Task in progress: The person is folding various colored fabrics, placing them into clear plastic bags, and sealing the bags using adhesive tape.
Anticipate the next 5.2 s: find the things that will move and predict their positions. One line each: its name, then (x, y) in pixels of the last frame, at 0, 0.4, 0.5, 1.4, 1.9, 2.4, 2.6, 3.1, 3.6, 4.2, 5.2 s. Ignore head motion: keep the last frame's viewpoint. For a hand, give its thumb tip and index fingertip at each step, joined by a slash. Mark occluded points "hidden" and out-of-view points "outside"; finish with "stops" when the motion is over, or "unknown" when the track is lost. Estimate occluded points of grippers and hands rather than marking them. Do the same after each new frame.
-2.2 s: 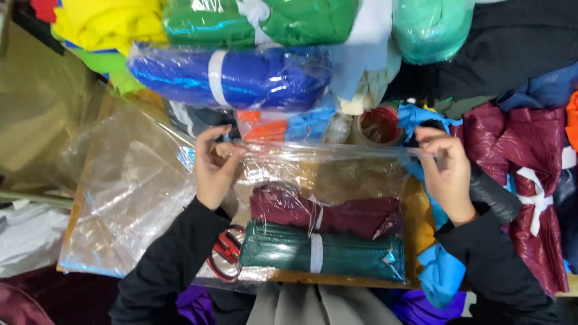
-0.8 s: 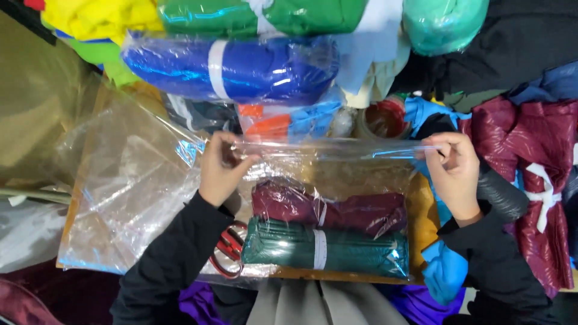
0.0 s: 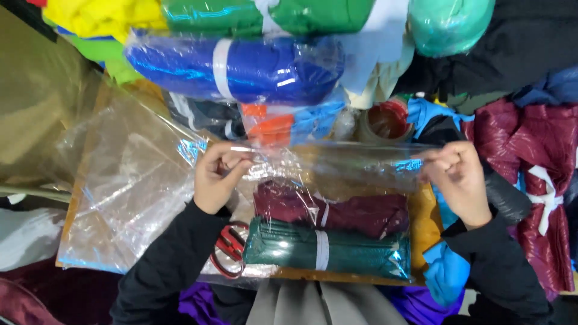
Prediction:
left hand: (250, 162)/(245, 154) (252, 159)/(240, 136) (253, 156)/(247, 143) (243, 151)/(249, 148) (239, 165)/(259, 148) (340, 174)/(336, 130) (328, 142)/(330, 140) (328, 141)/(328, 146) (338, 143)/(332, 151) (331, 145)/(328, 143) (329, 158)/(328, 141)
right hand: (430, 166)/(441, 156) (416, 174)/(428, 157) (419, 170)/(426, 163) (418, 152)/(419, 152) (415, 160)/(416, 162) (415, 158)/(418, 160) (414, 155)/(415, 158) (382, 156)/(386, 137) (350, 149)/(357, 146) (387, 140)/(387, 131) (391, 127)/(397, 128)

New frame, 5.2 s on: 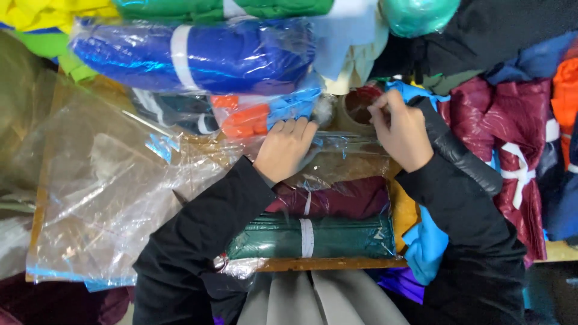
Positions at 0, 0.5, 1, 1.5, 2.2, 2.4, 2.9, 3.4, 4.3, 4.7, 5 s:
clear plastic bag with maroon and dark green fabric rolls: (313, 198) (311, 197) (311, 197) (310, 197) (309, 198) (310, 197) (309, 207) (310, 212) stops
left hand: (312, 147)/(309, 129) (310, 148)/(309, 126) (304, 139)/(312, 125) (304, 140)/(312, 127) (305, 138)/(310, 134) (305, 143)/(312, 137) (310, 212)/(310, 190) (277, 166)/(275, 158) (302, 163)/(299, 157) (304, 174)/(302, 157) (304, 174)/(300, 156)
right hand: (372, 111)/(378, 112) (321, 149)/(320, 147) (320, 148)/(319, 148) (321, 160)/(326, 157) (330, 165)/(323, 167) (341, 152)/(329, 153) (328, 196)/(319, 183) (351, 162)/(352, 149) (314, 171)/(314, 172) (317, 171)/(319, 172) (323, 169)/(321, 170)

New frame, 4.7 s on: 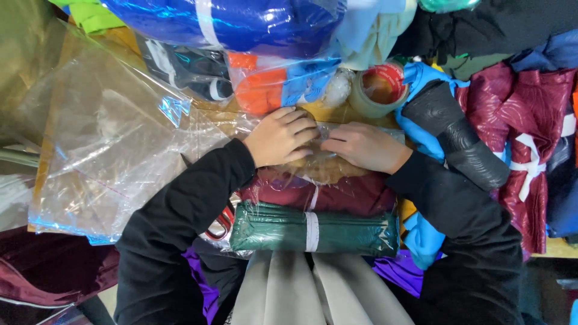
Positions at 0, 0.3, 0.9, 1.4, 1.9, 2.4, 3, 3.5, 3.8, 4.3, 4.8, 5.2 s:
right hand: (328, 148)/(329, 150) (334, 147)/(332, 148) (333, 149)/(331, 150) (329, 152)/(329, 153) (336, 146)/(333, 154) (341, 147)/(331, 152) (332, 151)/(331, 152) (339, 149)/(334, 151) (342, 145)/(334, 147) (342, 139)/(337, 144) (343, 133)/(337, 143) (344, 142)/(336, 139)

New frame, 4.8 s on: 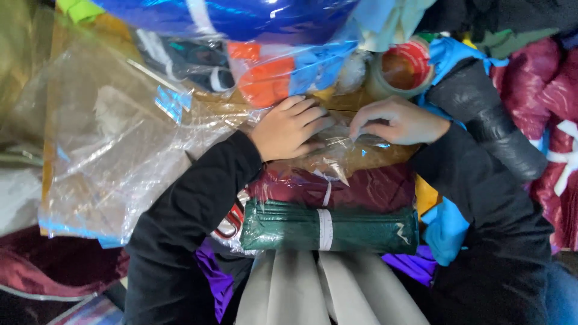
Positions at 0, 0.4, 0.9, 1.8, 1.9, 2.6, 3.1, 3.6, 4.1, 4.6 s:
left hand: (330, 145)/(327, 120) (329, 144)/(328, 118) (309, 120)/(327, 105) (313, 125)/(327, 115) (309, 126)/(323, 114) (303, 138)/(312, 127) (304, 136)/(311, 121) (296, 133)/(309, 116) (306, 130)/(315, 114) (306, 133)/(317, 111)
right hand: (358, 125)/(352, 136) (360, 135)/(351, 132) (356, 127)/(351, 97) (355, 131)/(357, 117) (360, 132)/(358, 123) (374, 139)/(366, 130) (372, 136)/(375, 133) (375, 129)/(377, 118) (357, 139)/(356, 124) (354, 138)/(349, 117)

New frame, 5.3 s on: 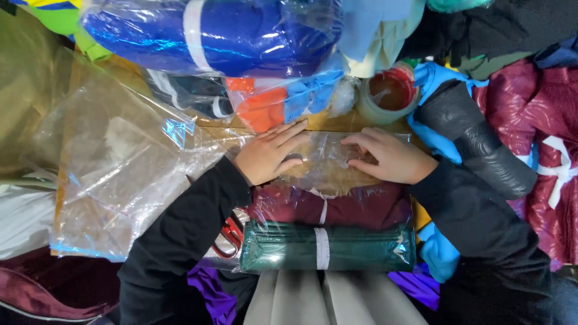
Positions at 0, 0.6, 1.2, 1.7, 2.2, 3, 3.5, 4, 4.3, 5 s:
left hand: (303, 161)/(309, 135) (303, 163)/(311, 137) (299, 160)/(305, 149) (315, 176)/(320, 149) (315, 176)/(320, 147) (316, 173)/(321, 137) (317, 174)/(324, 137) (317, 173)/(323, 136) (310, 170)/(320, 140) (322, 195)/(325, 146)
right hand: (351, 162)/(345, 144) (351, 159)/(344, 139) (353, 158)/(349, 137) (356, 155)/(348, 141) (345, 162)/(343, 161) (329, 185)/(313, 147) (328, 184)/(313, 154) (329, 183)/(314, 152) (349, 168)/(331, 145) (331, 213)/(310, 170)

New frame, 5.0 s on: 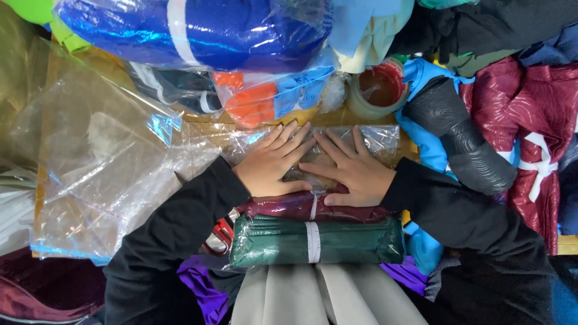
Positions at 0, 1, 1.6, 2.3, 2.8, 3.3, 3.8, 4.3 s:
left hand: (312, 190)/(315, 141) (309, 194)/(316, 141) (305, 171)/(311, 137) (304, 173)/(310, 142) (300, 174)/(311, 147) (300, 176)/(310, 145) (291, 181)/(311, 149) (292, 180)/(309, 153)
right hand: (322, 208)/(300, 166) (330, 197)/(308, 158) (331, 184)/(313, 151) (328, 187)/(312, 159) (327, 183)/(309, 159) (341, 176)/(322, 149) (337, 201)/(306, 166) (335, 200)/(304, 167)

